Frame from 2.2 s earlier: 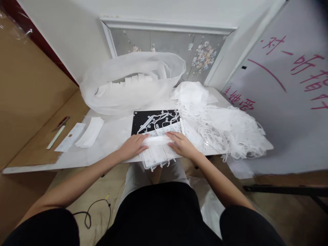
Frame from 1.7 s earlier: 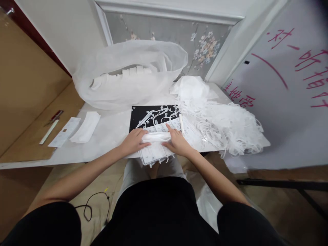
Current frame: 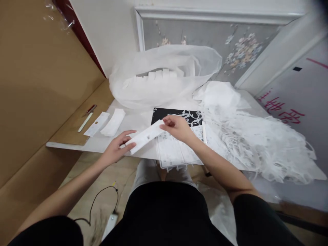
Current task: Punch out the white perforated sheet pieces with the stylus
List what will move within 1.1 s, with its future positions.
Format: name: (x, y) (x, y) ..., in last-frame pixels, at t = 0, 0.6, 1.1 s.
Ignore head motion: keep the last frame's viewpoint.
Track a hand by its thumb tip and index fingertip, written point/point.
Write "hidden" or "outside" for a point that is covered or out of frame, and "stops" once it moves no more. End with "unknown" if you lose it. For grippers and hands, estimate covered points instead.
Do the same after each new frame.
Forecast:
stack of white paper strips: (146, 137) (125, 131) (97, 117)
left hand: (136, 143)/(136, 132) (121, 141)/(122, 135) (87, 126)/(90, 122)
right hand: (161, 126)/(163, 124) (132, 117)/(130, 115) (108, 102)/(105, 101)

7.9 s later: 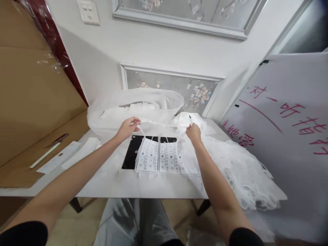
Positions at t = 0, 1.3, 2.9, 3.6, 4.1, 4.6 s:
white stylus: (191, 121) (159, 141) (148, 145) (148, 141) (150, 139) (148, 141)
left hand: (139, 124)/(140, 122) (145, 151)/(145, 144) stops
right hand: (188, 130)/(188, 127) (148, 139)/(149, 140) (146, 146)/(145, 147) (147, 143)/(144, 144) stops

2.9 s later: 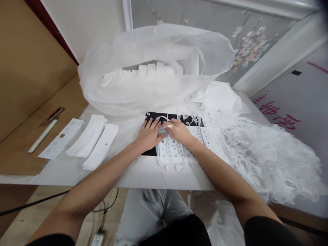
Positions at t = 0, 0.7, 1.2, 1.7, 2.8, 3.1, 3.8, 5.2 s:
white stylus: (168, 126) (168, 121) (170, 119) (168, 122) (191, 126) (192, 127) (187, 130) (186, 131)
left hand: (165, 134)/(162, 122) (165, 134)/(162, 121) (165, 134)/(162, 122) (166, 134)/(163, 123) (165, 125)/(161, 124) stops
right hand: (166, 127)/(163, 128) (168, 124)/(162, 124) (168, 122)/(164, 121) (170, 123)/(163, 122) (174, 122)/(171, 119) (172, 125)/(169, 123) (171, 126)/(168, 125) (171, 127)/(167, 126)

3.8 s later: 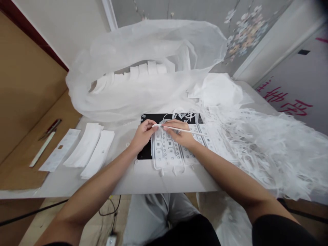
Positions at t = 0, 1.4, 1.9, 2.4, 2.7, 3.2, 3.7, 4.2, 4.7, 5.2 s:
white stylus: (182, 131) (181, 132) (178, 139) (190, 117) (199, 122) (193, 130) (168, 143) (170, 145) (172, 148) (174, 148)
left hand: (160, 126)/(156, 127) (160, 126)/(156, 127) (160, 125)/(156, 125) (159, 129)/(156, 128) (159, 129)/(155, 128) (164, 129)/(163, 123) (165, 131)/(162, 130) (167, 132)/(166, 130) (169, 134)/(169, 132) (170, 135)/(170, 133)
right hand: (165, 128)/(162, 126) (165, 129)/(161, 127) (164, 129)/(159, 126) (176, 114)/(172, 112) (178, 123)/(175, 122) (173, 126)/(169, 124) (169, 132)/(167, 132) (171, 131)/(168, 131) (171, 134)/(170, 134) (172, 134)/(172, 134)

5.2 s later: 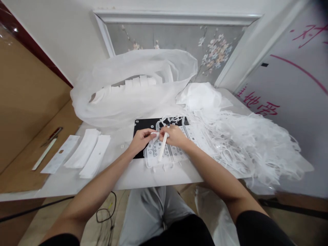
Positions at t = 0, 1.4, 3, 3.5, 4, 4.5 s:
white stylus: (163, 147) (165, 141) (177, 146) (175, 145) (176, 144) (179, 131)
left hand: (158, 134)/(158, 134) (156, 134)/(154, 134) (156, 130)/(154, 133) (154, 128)/(154, 132) (156, 132)/(155, 134) (154, 130)/(153, 133)
right hand: (161, 135)/(161, 135) (161, 127)/(157, 125) (160, 137)/(154, 136) (160, 134)/(155, 134) (161, 131)/(155, 129) (166, 125)/(164, 125)

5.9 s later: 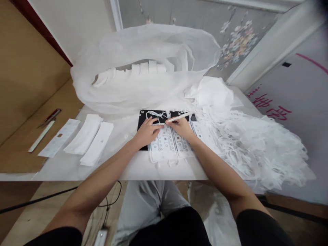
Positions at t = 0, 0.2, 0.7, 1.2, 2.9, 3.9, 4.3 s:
white stylus: (178, 118) (179, 117) (179, 119) (171, 127) (199, 112) (203, 109) (170, 128)
right hand: (167, 121)/(166, 122) (167, 122)/(166, 122) (167, 122)/(165, 123) (167, 124)/(162, 124) (191, 108)/(185, 107) (188, 111)/(186, 112) (158, 131)/(156, 131)

